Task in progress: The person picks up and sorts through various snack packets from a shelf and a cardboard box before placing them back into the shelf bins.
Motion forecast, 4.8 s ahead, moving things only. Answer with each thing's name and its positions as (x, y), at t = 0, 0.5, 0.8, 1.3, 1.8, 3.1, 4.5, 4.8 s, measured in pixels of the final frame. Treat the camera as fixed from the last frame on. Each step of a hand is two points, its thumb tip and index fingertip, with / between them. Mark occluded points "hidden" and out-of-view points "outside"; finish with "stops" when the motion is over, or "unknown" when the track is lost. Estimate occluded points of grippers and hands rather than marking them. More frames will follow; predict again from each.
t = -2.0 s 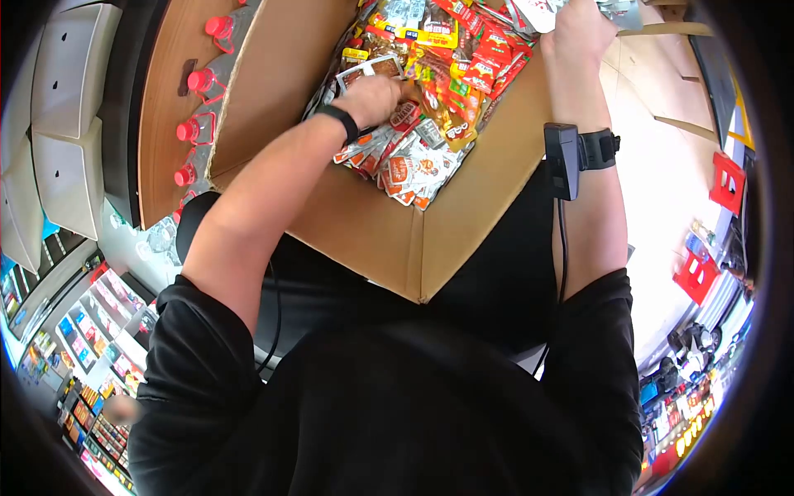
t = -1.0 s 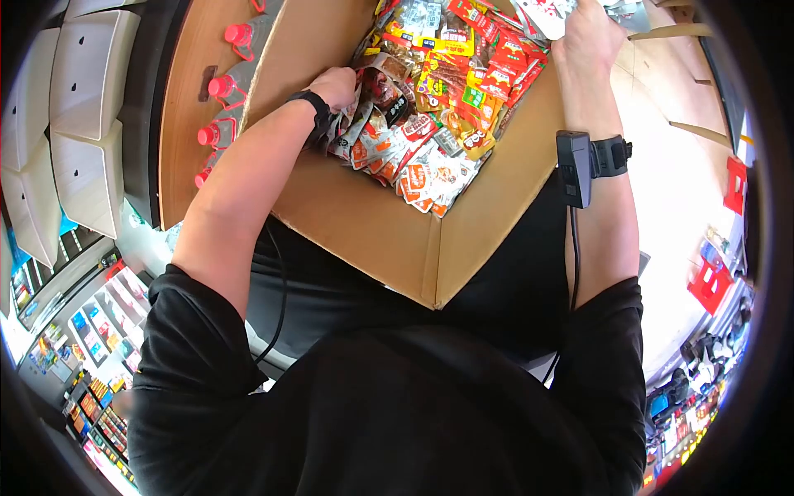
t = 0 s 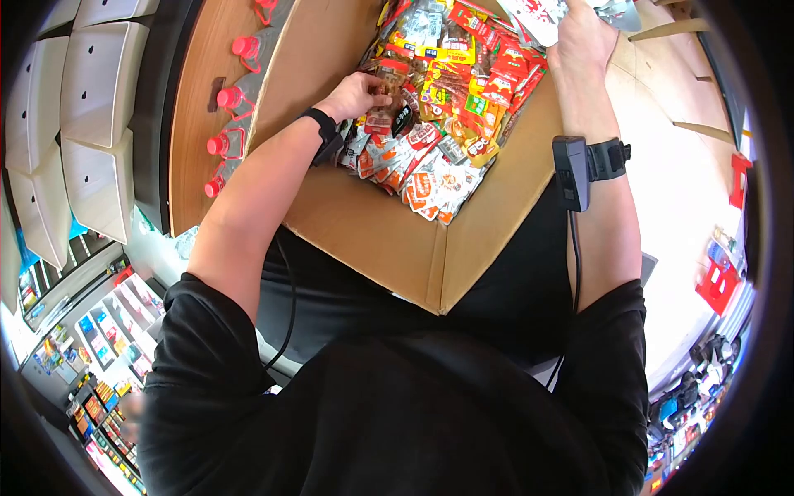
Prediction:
stack of snack pouches: (558, 19) outside outside (541, 1) outside outside (406, 20) (426, 10)
white and green snack pouch: hidden hidden hidden (359, 127) outside hidden hidden hidden
left hand: (387, 104)/(380, 92) (388, 128)/(402, 117) (378, 116)/(387, 108) (371, 93)/(377, 89) (344, 32)/(340, 24) (346, 118)/(345, 119) (317, 76)/(321, 51) (300, 55)/(307, 13)
right hand: outside outside outside outside outside outside (462, 32)/outside (464, 17)/outside

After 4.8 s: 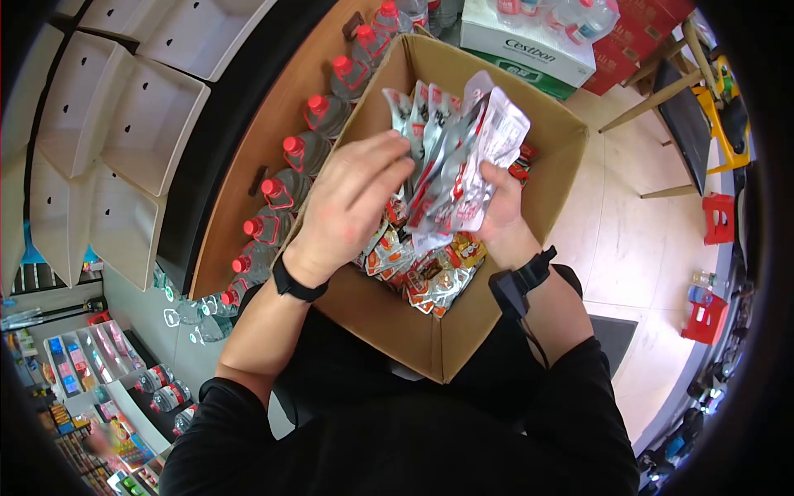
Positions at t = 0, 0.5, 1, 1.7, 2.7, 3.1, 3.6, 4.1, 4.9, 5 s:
stack of snack pouches: (457, 159) (478, 147) (482, 158) (474, 176) (467, 187) (483, 178) (548, 134) (572, 146) (518, 163) (511, 167)
white and green snack pouch: hidden hidden hidden (381, 221) (425, 195) (438, 191) (454, 188) (474, 173) (455, 147) hidden
left hand: (386, 186)/(402, 163) (396, 491)/outside (397, 218)/(392, 210) (361, 213)/(356, 214) (383, 180)/(402, 173) (395, 150)/(409, 143) (449, 97)/(444, 83) (460, 189)/(451, 182) (466, 178)/(470, 162) (458, 188)/(464, 171)
right hand: (480, 166)/(455, 138) (503, 147)/(489, 123) (523, 143)/(501, 117) (509, 151)/(479, 125) (535, 171)/(488, 145) (528, 158)/(504, 127) (583, 137)/(563, 104) (597, 157)/(585, 130) (553, 156)/(534, 129) (545, 160)/(526, 126)

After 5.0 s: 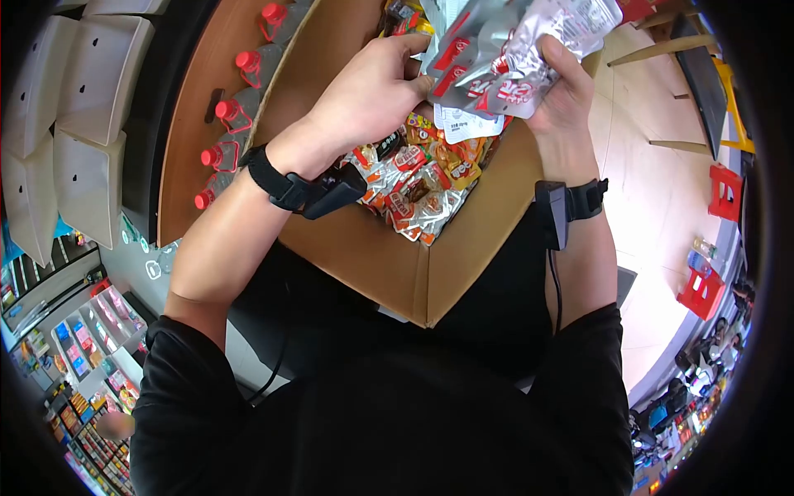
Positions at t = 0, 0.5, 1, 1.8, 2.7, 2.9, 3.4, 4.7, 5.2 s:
stack of snack pouches: (509, 56) (501, 71) (487, 84) (478, 92) (471, 108) (475, 108) (471, 95) (438, 89) (432, 88)
white and green snack pouch: hidden hidden hidden hidden (380, 139) (354, 139) (361, 123) hidden hidden
left hand: (437, 81)/(446, 63) (407, 100)/(408, 104) (373, 125)/(373, 121) (345, 128)/(340, 128) (384, 148)/(377, 140) (378, 147)/(372, 140) (367, 114)/(372, 97) (395, 18)/(418, 34) (379, 17)/(407, 32)
right hand: (555, 49)/(526, 9) (567, 26)/outside (554, 37)/outside (553, 41)/outside (551, 54)/(517, 5) (559, 63)/(518, 2) (544, 46)/outside (466, 60)/(444, 20) (471, 48)/(447, 19)

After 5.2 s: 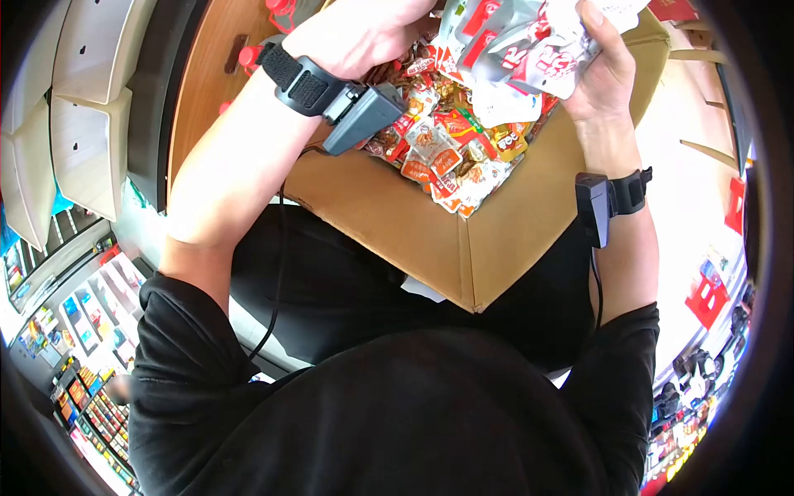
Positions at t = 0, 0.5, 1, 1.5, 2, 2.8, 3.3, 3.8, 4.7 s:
stack of snack pouches: (527, 47) (580, 40) hidden hidden hidden hidden hidden hidden hidden
right hand: (584, 14)/outside (649, 65)/(582, 5) unknown

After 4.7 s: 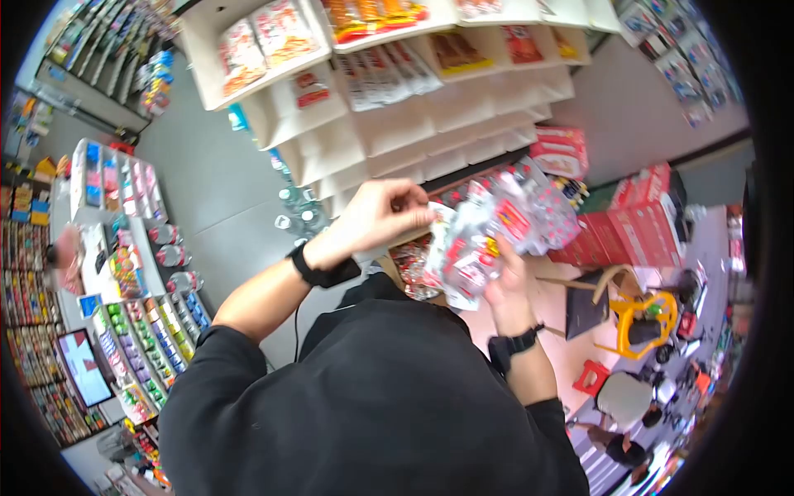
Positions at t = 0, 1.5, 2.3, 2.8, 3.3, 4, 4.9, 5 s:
stack of snack pouches: (478, 246) (463, 236) (482, 251) (484, 248) (486, 252) (501, 260) (496, 244) (493, 238)
silver and red snack pouch: (496, 233) (296, 105) (290, 100) (290, 105) (289, 102) stops
silver and red snack pouch: hidden (464, 241) (488, 251) (492, 253) (493, 255) (514, 279) (317, 136) (297, 103)
left hand: (433, 219)/(421, 207) (290, 112)/(283, 94) (292, 71)/(293, 54) (285, 82)/(285, 69) (290, 95)/(289, 93) (492, 275)/(481, 242) (308, 144)/(309, 138) (292, 102)/(290, 100)
right hand: (499, 238)/(484, 219) (491, 227)/(482, 214) (512, 244)/(505, 232) (517, 246)/(505, 230) (517, 249)/(504, 231) (519, 246)/(510, 227) (523, 236)/(516, 221) (522, 234)/(515, 218)

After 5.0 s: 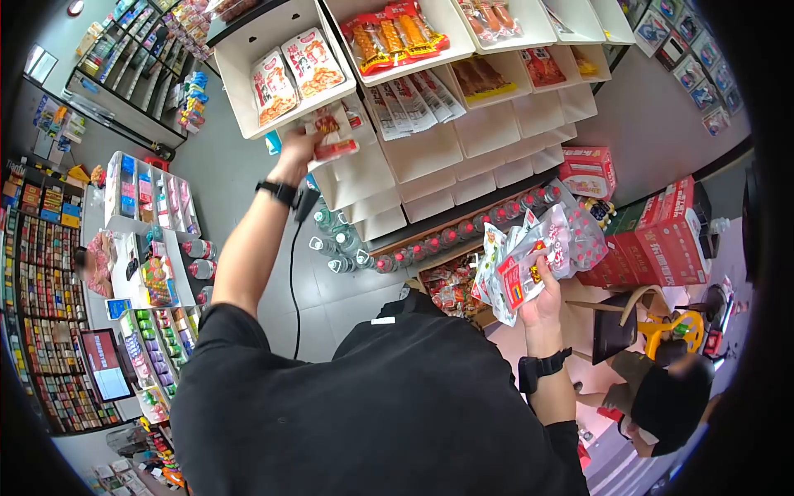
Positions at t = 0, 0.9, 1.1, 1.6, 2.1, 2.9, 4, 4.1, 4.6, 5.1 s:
stack of snack pouches: (515, 263) (509, 264) (512, 269) (522, 290) (511, 286) (510, 257) (508, 256) (511, 259) (507, 284) (506, 283)
silver and red snack pouch: (527, 265) (517, 263) (524, 269) (537, 277) (533, 264) (323, 124) (327, 132) stops
silver and red snack pouch: hidden hidden hidden hidden hidden (522, 246) (517, 243) (519, 244) (512, 250) (500, 267)
left hand: (323, 130)/(322, 128) (358, 124)/(346, 114) (475, 252)/(464, 226) (518, 265)/(504, 256) (508, 255)/(504, 244) (307, 125)/(302, 117) (468, 232)/(461, 213) (501, 260)/(492, 231) (495, 262)/(485, 245) (484, 278)/(479, 266)
right hand: (542, 258)/(536, 243) (535, 256)/(528, 239) (531, 257)/(530, 243) (557, 270)/(540, 249) (538, 263)/(537, 244) (527, 250)/(521, 235) (524, 253)/(520, 237) (523, 252)/(519, 235) (544, 252)/(526, 239) (531, 258)/(519, 252)

